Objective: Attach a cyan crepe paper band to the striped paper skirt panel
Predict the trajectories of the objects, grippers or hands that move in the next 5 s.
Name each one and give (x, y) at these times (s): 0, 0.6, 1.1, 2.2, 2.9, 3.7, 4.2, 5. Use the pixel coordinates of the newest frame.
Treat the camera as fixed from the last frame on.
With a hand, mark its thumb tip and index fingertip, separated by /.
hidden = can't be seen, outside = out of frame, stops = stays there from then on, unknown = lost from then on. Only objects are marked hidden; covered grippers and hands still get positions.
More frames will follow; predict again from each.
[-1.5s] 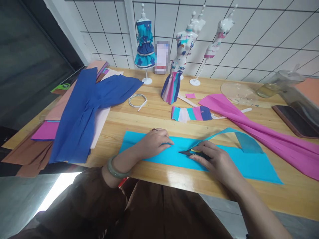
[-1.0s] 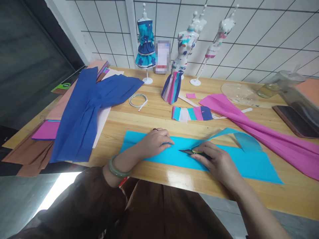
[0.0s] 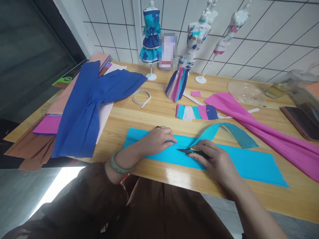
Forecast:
black and yellow scissors: (193, 152) (191, 152) (190, 152) (188, 151) (183, 151) (182, 151) (180, 150) (179, 151)
left hand: (174, 144)/(177, 144) (174, 144)/(177, 144) (174, 143)/(177, 144) (173, 143)/(177, 144) (173, 141)/(177, 143) (172, 141)/(177, 143) (173, 141)/(177, 143) (155, 138)/(161, 137)
right hand: (192, 155)/(191, 150) (190, 156)/(189, 151) (188, 155)/(187, 150) (186, 154)/(185, 150) (181, 154)/(181, 149) (181, 154)/(181, 150) (177, 153)/(178, 148) (177, 154)/(178, 149)

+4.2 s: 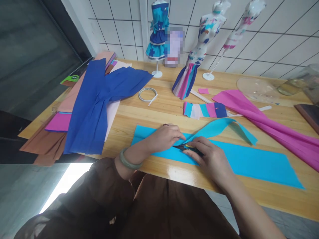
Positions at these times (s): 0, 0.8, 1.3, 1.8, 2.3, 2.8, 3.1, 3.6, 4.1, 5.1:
black and yellow scissors: (188, 148) (187, 148) (185, 148) (183, 146) (181, 146) (181, 146) (177, 146) (176, 146) (175, 146) (171, 145)
left hand: (181, 139)/(185, 141) (163, 135)/(169, 134) (163, 139)/(166, 138) (163, 139)/(166, 137) (162, 138)/(166, 138) (162, 137)/(166, 138) (162, 137)/(166, 138) (162, 137)/(166, 138) (161, 136)/(166, 138) (159, 134)/(166, 136)
right hand: (186, 151)/(186, 146) (186, 152)/(187, 147) (183, 152)/(184, 147) (182, 150)/(182, 147) (179, 150)/(179, 145) (179, 150)/(179, 146) (176, 150)/(177, 145) (174, 149)/(176, 146) (172, 148)/(174, 145) (168, 148)/(171, 144)

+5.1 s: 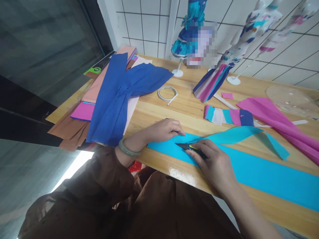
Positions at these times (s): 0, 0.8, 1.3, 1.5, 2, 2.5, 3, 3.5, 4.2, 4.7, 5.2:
black and yellow scissors: (191, 147) (187, 147) (185, 145) (186, 146) (184, 146) (181, 145) (180, 145) (177, 143) (174, 142) (172, 142) (171, 142)
left hand: (179, 134)/(185, 138) (178, 134)/(185, 137) (178, 134)/(186, 137) (179, 134)/(185, 137) (171, 134)/(175, 126) stops
right hand: (189, 151)/(190, 147) (185, 150)/(187, 145) (182, 148)/(183, 144) (182, 148)/(183, 145) (182, 148)/(184, 145) (178, 147)/(180, 143) (178, 147)/(180, 145) (174, 146)/(176, 143) (171, 145)/(173, 142) (169, 146)/(173, 142) (167, 144)/(171, 142)

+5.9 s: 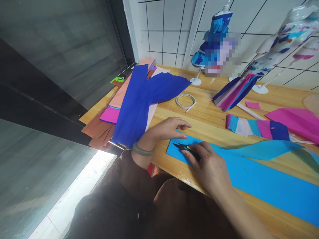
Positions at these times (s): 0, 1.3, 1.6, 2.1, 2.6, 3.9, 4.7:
black and yellow scissors: (188, 149) (176, 143) (176, 143) (176, 146) (185, 168) hidden hidden
narrow cyan crepe paper band: (259, 150) (259, 150) (259, 150) (259, 150) (259, 150) (247, 139) (271, 141)
left hand: (186, 139)/(190, 129) (178, 137)/(183, 130) (178, 137)/(184, 129) (178, 137)/(183, 129) (179, 137)/(183, 128) (172, 121)/(168, 115) (193, 119)/(196, 122)
right hand: (184, 151)/(188, 148) (181, 148)/(185, 147) (182, 148)/(185, 147) (183, 148)/(185, 148) (184, 164)/(186, 157) unknown

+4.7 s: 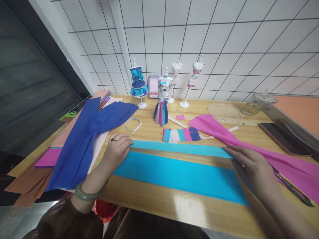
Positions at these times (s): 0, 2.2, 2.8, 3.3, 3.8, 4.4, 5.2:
wide cyan crepe paper sheet: (172, 174) (65, 140) (69, 139) (71, 147) stops
thin pale pink paper strip: (204, 138) (204, 138) (204, 132) (253, 141) (202, 198) (174, 170) (170, 167)
left hand: (128, 144)/(134, 145) (54, 158)/(53, 158) (84, 151)/(77, 140) (150, 163)/(149, 148) (178, 173)/(182, 173) (120, 168)/(113, 177) (109, 163)/(101, 173)
right hand: (231, 158)/(222, 150) (159, 147)/(155, 141) (204, 136)/(204, 137) (256, 145)/(253, 149) (225, 217)/(217, 216) (228, 178)/(225, 176) (230, 174)/(229, 171)

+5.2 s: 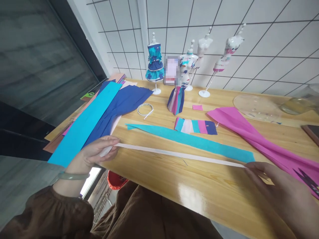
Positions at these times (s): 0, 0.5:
thin pale pink paper strip: (178, 155) (173, 151)
left hand: (120, 141)/(113, 149) (116, 126)/(118, 124)
right hand: (248, 173)/(246, 171) (237, 176)/(232, 172)

